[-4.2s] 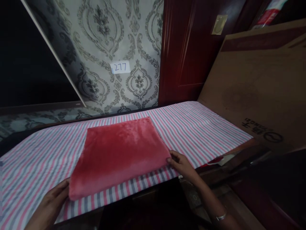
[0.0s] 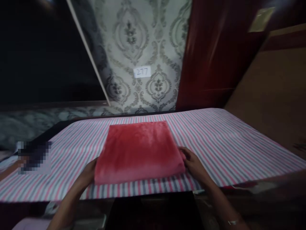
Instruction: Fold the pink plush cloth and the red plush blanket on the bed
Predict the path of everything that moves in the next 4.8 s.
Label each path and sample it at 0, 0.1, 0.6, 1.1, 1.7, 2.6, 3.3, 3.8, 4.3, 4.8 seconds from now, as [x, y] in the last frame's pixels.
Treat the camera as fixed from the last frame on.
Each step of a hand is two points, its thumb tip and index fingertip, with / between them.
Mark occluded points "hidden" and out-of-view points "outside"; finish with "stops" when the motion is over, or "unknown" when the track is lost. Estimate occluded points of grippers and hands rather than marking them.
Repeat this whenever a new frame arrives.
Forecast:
left hand: [109, 164]/[108, 162] [109, 163]/[110, 161] [108, 167]/[108, 159] [97, 165]/[101, 165] [103, 165]/[105, 167] [106, 151]/[110, 153] [116, 141]/[113, 142] [113, 136]/[114, 138] [119, 133]/[122, 134] [119, 124]/[118, 125]
right hand: [178, 157]/[174, 149] [177, 160]/[174, 148] [177, 165]/[173, 157] [179, 161]/[175, 157] [175, 159]/[175, 155] [171, 149]/[172, 141] [146, 136]/[147, 128] stops

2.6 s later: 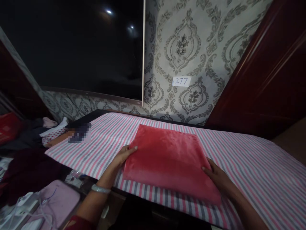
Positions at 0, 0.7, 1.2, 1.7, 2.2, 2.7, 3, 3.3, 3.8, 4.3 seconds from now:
folded pinkish-red plush cloth: [169, 160] [165, 159] [163, 159] [166, 161] [167, 159] [161, 158] [159, 155] [160, 155] [160, 156] [163, 157]
left hand: [138, 145]/[139, 148] [145, 138]/[142, 138] [144, 133]/[144, 135] [152, 132]/[152, 133] [149, 123]/[148, 124] [141, 122]/[141, 123] [144, 125]/[143, 124] [143, 127]/[141, 127] [142, 119]/[141, 120] [144, 121]/[142, 118]
right hand: [201, 165]/[201, 156] [173, 142]/[174, 135] [173, 142]/[174, 134] [173, 143]/[174, 135] [173, 142]/[174, 135] [172, 142]/[174, 134] [176, 138]/[177, 131] [186, 140]/[188, 134] [191, 137]/[192, 135] [188, 134]/[193, 128]

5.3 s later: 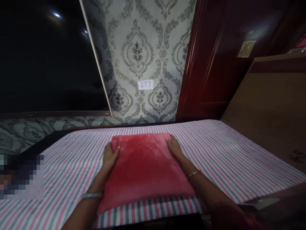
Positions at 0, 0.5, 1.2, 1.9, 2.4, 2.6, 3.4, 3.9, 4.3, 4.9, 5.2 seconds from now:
folded pinkish-red plush cloth: [144, 167] [143, 168] [143, 157] [145, 167] [143, 169] stops
left hand: [119, 146]/[114, 142] [123, 143]/[121, 144] [103, 172]/[104, 154] [138, 178]/[134, 161] [138, 161]/[136, 149] [142, 145]/[137, 136] [131, 146]/[125, 140] [141, 172]/[137, 156] [138, 173]/[136, 158] [139, 170]/[137, 157] [139, 170]/[137, 156]
right hand: [166, 139]/[169, 134] [164, 136]/[163, 140] [189, 158]/[187, 152] [159, 176]/[156, 159] [155, 152]/[153, 142] [150, 140]/[150, 132] [151, 143]/[153, 137] [148, 162]/[149, 148] [149, 162]/[149, 148] [148, 161]/[149, 147] [156, 162]/[156, 151]

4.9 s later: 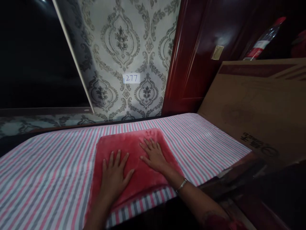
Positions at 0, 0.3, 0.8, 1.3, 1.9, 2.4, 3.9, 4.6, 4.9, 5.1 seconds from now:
folded pinkish-red plush cloth: [133, 167] [133, 167] [133, 167] [133, 167] [133, 167] [140, 166] [140, 168] [137, 166] stops
left hand: [131, 168]/[127, 155] [131, 168]/[127, 154] [136, 176]/[133, 158] [143, 191]/[145, 169] [128, 195]/[125, 174] [92, 201]/[91, 204] [90, 205]/[96, 203] [91, 200]/[94, 192] [105, 172]/[99, 156] [132, 148]/[125, 137]
right hand: [140, 158]/[140, 143] [147, 158]/[146, 146] [169, 162]/[168, 150] [163, 168]/[159, 154] [159, 177]/[154, 164] [183, 173]/[181, 168] [179, 171]/[184, 175] [179, 169]/[180, 172] [170, 151]/[168, 142] [149, 138]/[150, 129]

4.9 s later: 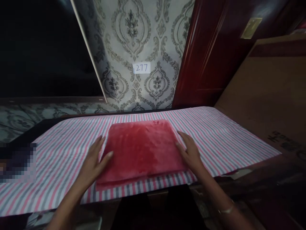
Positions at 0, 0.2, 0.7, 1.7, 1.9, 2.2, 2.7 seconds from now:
left hand: [113, 152]/[109, 139] [138, 136]/[133, 125] [140, 136]/[136, 127] [119, 150]/[116, 141] [137, 162]/[135, 147] [141, 167]/[140, 151] [118, 180]/[117, 162]
right hand: [175, 142]/[174, 132] [155, 128]/[157, 120] [153, 130]/[155, 123] [153, 132]/[155, 124] [147, 150]/[147, 138] [148, 154]/[148, 142] [173, 163]/[171, 150]

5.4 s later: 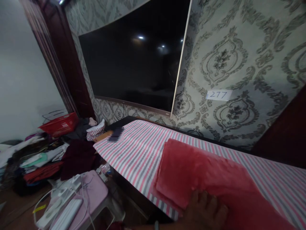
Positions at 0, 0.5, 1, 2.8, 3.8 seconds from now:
left hand: [222, 220]/[224, 204] [221, 221]/[226, 208] [221, 224]/[221, 199] [167, 182]/[171, 181] [170, 160]/[169, 165]

